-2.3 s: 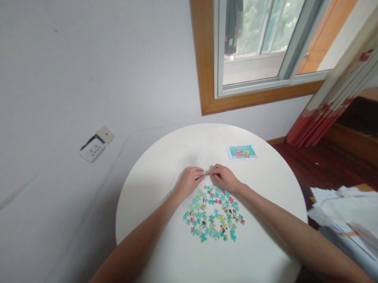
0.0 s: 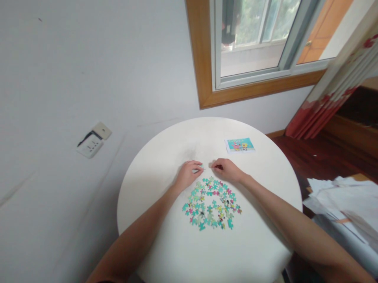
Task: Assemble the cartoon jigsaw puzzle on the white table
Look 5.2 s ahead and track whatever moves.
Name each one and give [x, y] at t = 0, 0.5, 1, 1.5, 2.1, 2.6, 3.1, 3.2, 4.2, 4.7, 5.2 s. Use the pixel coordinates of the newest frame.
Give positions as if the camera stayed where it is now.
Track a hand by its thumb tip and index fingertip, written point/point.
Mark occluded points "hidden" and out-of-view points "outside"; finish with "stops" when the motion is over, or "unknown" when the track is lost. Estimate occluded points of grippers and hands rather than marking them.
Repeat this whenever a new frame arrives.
light green and teal puzzle piece: [214, 224] [214, 224] [215, 224] [215, 225] [212, 178] [204, 165] stops
right hand: [216, 169]/[211, 170] [213, 190]/[212, 195] [215, 227]/[213, 223] [216, 224]/[215, 222] [214, 181]/[211, 183] [206, 165]/[206, 167] [206, 164]/[204, 165] stops

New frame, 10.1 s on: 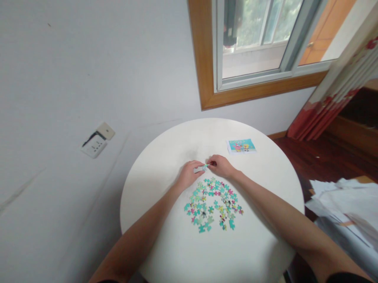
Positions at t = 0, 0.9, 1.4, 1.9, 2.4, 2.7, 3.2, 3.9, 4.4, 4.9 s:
teal puzzle piece: hidden hidden hidden hidden hidden hidden [222, 189] [219, 184] [209, 168] [208, 169]
right hand: [209, 166]/[208, 166] [217, 164]/[215, 165] [217, 163]/[215, 164] [216, 164]/[215, 164] [216, 164]/[215, 165] [219, 171]/[214, 173] [230, 196]/[225, 199] [223, 190]/[220, 191] [211, 168]/[209, 169] [210, 170]/[209, 171]

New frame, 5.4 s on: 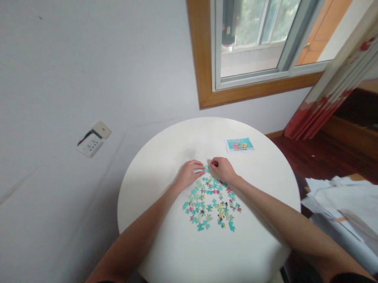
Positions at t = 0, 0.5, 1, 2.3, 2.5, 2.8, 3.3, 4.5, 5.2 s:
left hand: [204, 172]/[206, 169] [196, 167]/[204, 167] [199, 167]/[204, 167] [200, 168]/[204, 167] [201, 169]/[204, 167] [201, 169]/[204, 167] [200, 168]/[204, 168] [201, 173]/[203, 175] [203, 177]/[203, 179]
right hand: [212, 166]/[210, 167] [213, 169]/[207, 170] [213, 166]/[209, 166] [215, 168]/[210, 167] [215, 169]/[212, 170] [222, 177]/[218, 181] [226, 195]/[221, 201] [216, 178]/[215, 182] [218, 168]/[216, 171]

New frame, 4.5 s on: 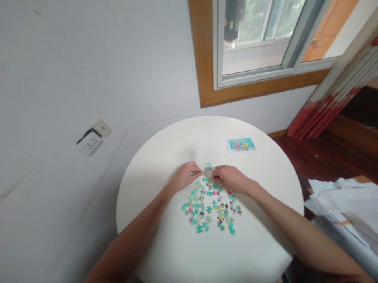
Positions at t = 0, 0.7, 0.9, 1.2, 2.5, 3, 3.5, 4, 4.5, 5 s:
left hand: [201, 174]/[203, 175] [203, 178]/[203, 180] [203, 177]/[203, 179] [202, 177]/[202, 179] [202, 176]/[202, 178] [201, 176]/[194, 180] [201, 176]/[195, 180] [201, 175]/[196, 179] [201, 175]/[196, 179] [200, 173]/[200, 174]
right hand: [217, 179]/[215, 183] [218, 169]/[217, 171] [219, 168]/[218, 171] unknown

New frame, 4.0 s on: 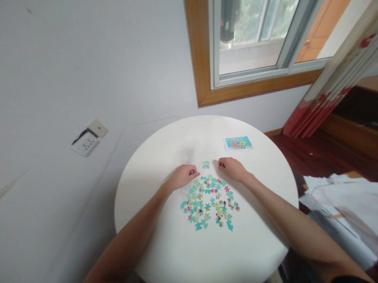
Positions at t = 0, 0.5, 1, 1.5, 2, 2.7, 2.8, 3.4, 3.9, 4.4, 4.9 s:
teal puzzle piece with reddish markings: [237, 208] [237, 208] [237, 208] [237, 208] [237, 208] [237, 206] [238, 206] [208, 167] stops
left hand: [199, 174]/[194, 178] [199, 174]/[195, 178] [198, 171]/[198, 173] [198, 171]/[200, 169] [198, 171]/[200, 169] [198, 171]/[200, 169] [198, 170]/[200, 169] [199, 170]/[207, 165] [199, 170]/[208, 165] [199, 170]/[208, 164] [204, 173]/[208, 171]
right hand: [222, 167]/[220, 168] [221, 168]/[220, 168] [221, 167]/[220, 168] [220, 167]/[220, 168] [221, 168]/[220, 169] [241, 209]/[239, 206] [242, 208]/[240, 206] [211, 169]/[209, 170] [211, 167]/[208, 169] [215, 163]/[209, 163] [216, 163]/[211, 163]

